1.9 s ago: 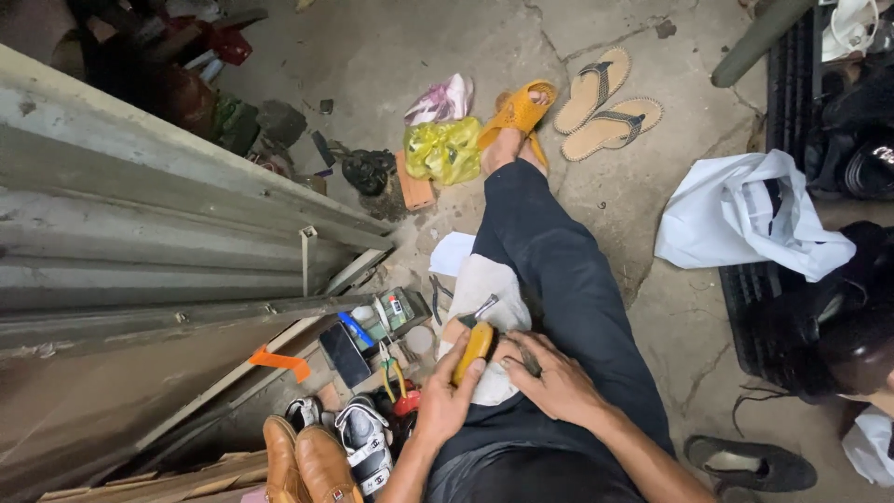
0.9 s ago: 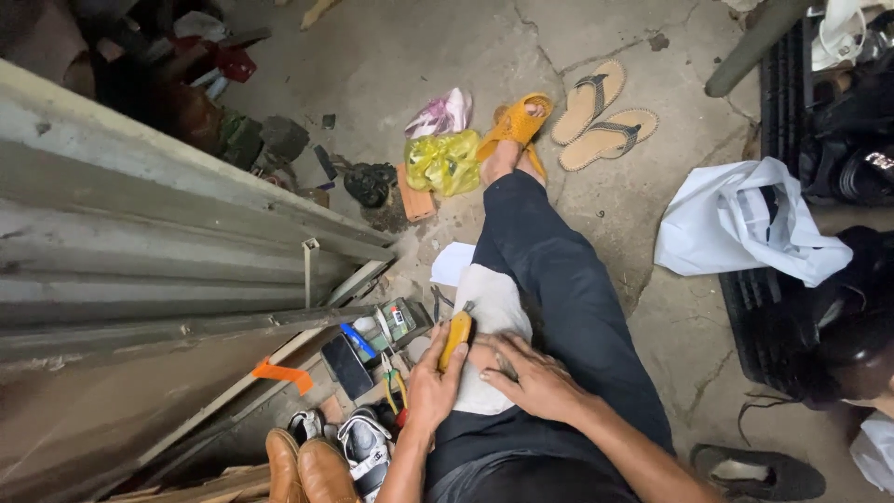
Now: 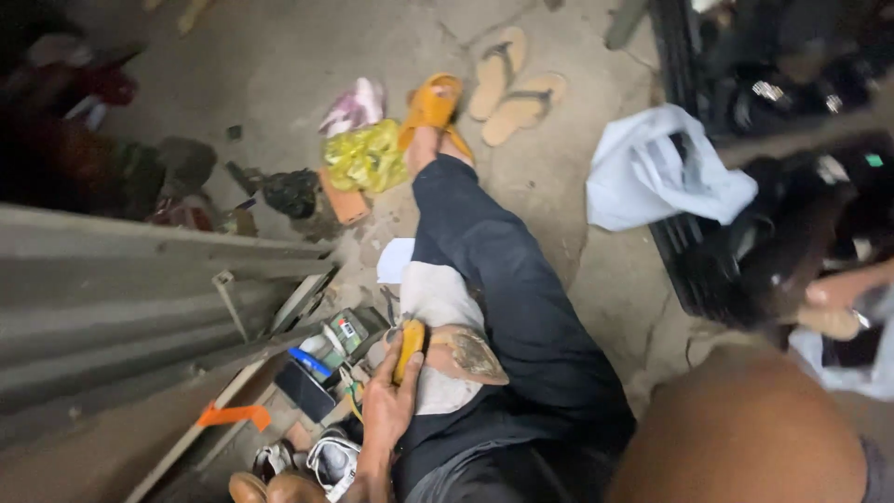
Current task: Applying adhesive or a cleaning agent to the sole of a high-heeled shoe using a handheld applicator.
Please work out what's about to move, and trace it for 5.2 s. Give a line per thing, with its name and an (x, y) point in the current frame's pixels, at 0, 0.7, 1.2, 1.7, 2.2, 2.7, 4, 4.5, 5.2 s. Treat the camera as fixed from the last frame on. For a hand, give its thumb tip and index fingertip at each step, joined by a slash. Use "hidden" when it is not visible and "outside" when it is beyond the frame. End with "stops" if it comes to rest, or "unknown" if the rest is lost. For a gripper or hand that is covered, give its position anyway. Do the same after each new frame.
yellow wooden shoe brush: (409, 349) (413, 349) (429, 356) (394, 341) (415, 347) (417, 345) (382, 332) (398, 341) (385, 340)
nude patent high-heeled shoe: (458, 354) (449, 355) (449, 348) (444, 345) (444, 343) (449, 343) (436, 341) stops
left hand: (416, 356)/(402, 332) (419, 356)/(404, 331) (439, 366)/(419, 333) (401, 345)/(381, 322) (421, 357)/(401, 329) (426, 353)/(408, 324) (388, 335)/(371, 319) (407, 347)/(389, 332) (393, 342)/(374, 323)
right hand: (473, 248)/(454, 239) (452, 380)/(445, 329) (449, 354)/(456, 323) (450, 356)/(453, 328) (454, 353)/(452, 330) (455, 354)/(454, 329) (450, 356)/(459, 326) (450, 355)/(457, 326) (432, 354)/(433, 332)

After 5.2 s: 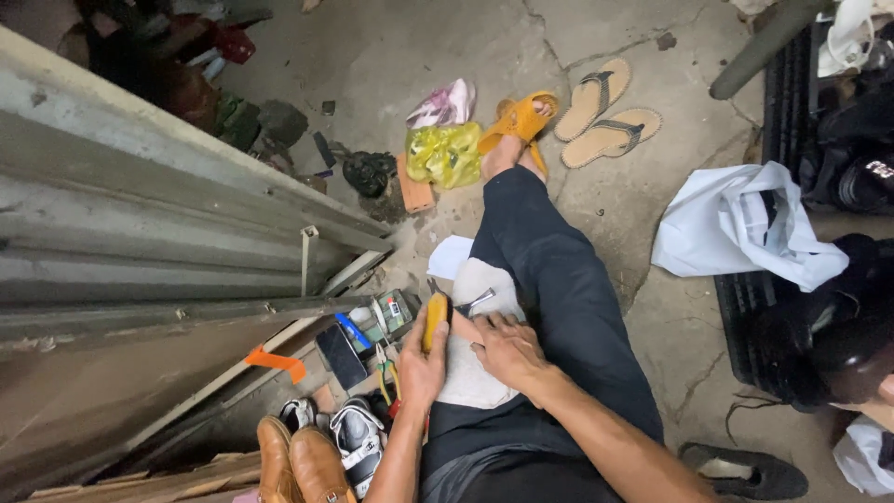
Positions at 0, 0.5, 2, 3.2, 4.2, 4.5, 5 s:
yellow wooden shoe brush: (434, 321) (446, 325) (452, 338) (402, 363) (490, 345) (480, 323) (556, 307)
nude patent high-heeled shoe: (475, 331) (476, 327) (485, 332) (548, 337) (565, 339) (552, 303) (617, 320)
left hand: (443, 325)/(426, 304) (454, 329)/(438, 310) (459, 345)/(445, 320) (402, 378)/(386, 338) (503, 358)/(474, 315) (492, 336)/(463, 296) (566, 319)/(553, 286)
right hand: (473, 345)/(477, 325) (479, 332)/(478, 321) (491, 332)/(491, 325) (550, 313)/(551, 327) (566, 305)/(565, 308) (544, 315)/(562, 274) (609, 324)/(622, 286)

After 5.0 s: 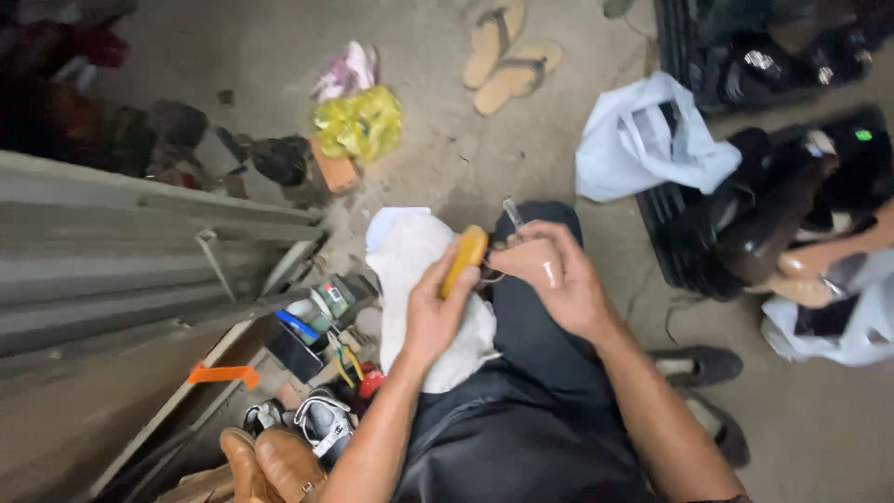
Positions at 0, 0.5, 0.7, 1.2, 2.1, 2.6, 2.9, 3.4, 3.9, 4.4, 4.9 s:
yellow wooden shoe brush: (464, 261) (471, 267) (412, 266) (394, 297) (371, 291) (392, 302) (384, 299) (343, 289) (384, 298) (363, 292) (343, 285)
nude patent high-heeled shoe: (522, 261) (530, 269) (463, 264) (409, 282) (444, 279) (431, 293) (419, 286) stops
left hand: (474, 271)/(459, 241) (492, 278)/(466, 233) (426, 282)/(396, 248) (408, 310)/(388, 278) (391, 297)/(361, 270) (401, 312)/(380, 277) (394, 312)/(377, 285) (350, 293)/(323, 269) (394, 315)/(370, 282) (376, 301)/(351, 277) (356, 287)/(332, 264)
right hand: (517, 267)/(521, 228) (542, 276)/(558, 243) (468, 280)/(485, 247) (445, 294)/(426, 260) (473, 288)/(474, 261) (440, 341)/(444, 295) (436, 329)/(437, 292) (435, 333)/(438, 296) (436, 333)/(437, 297) (433, 341)/(443, 304) (437, 341)/(443, 299)

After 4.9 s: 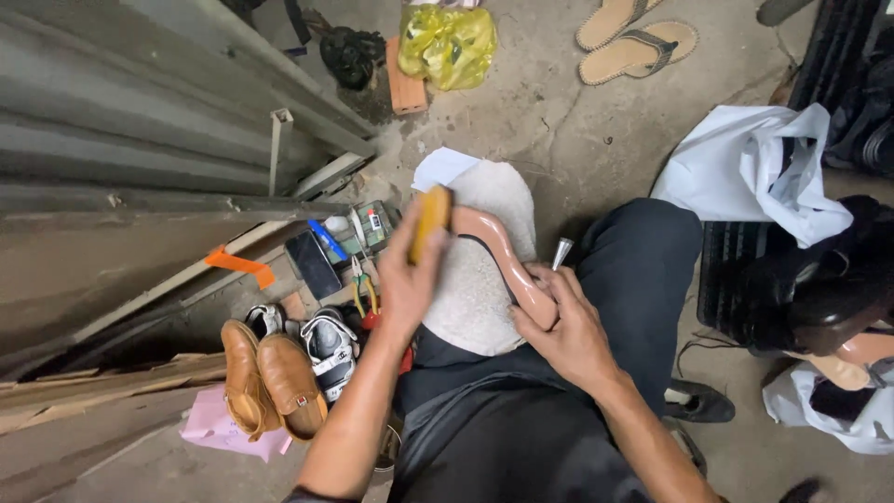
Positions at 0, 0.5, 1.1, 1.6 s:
yellow wooden shoe brush: (429, 224) (419, 218) (426, 220) (457, 236)
left hand: (443, 231)/(422, 197) (429, 224)/(406, 192) (434, 226)/(410, 191) (464, 250)/(442, 212)

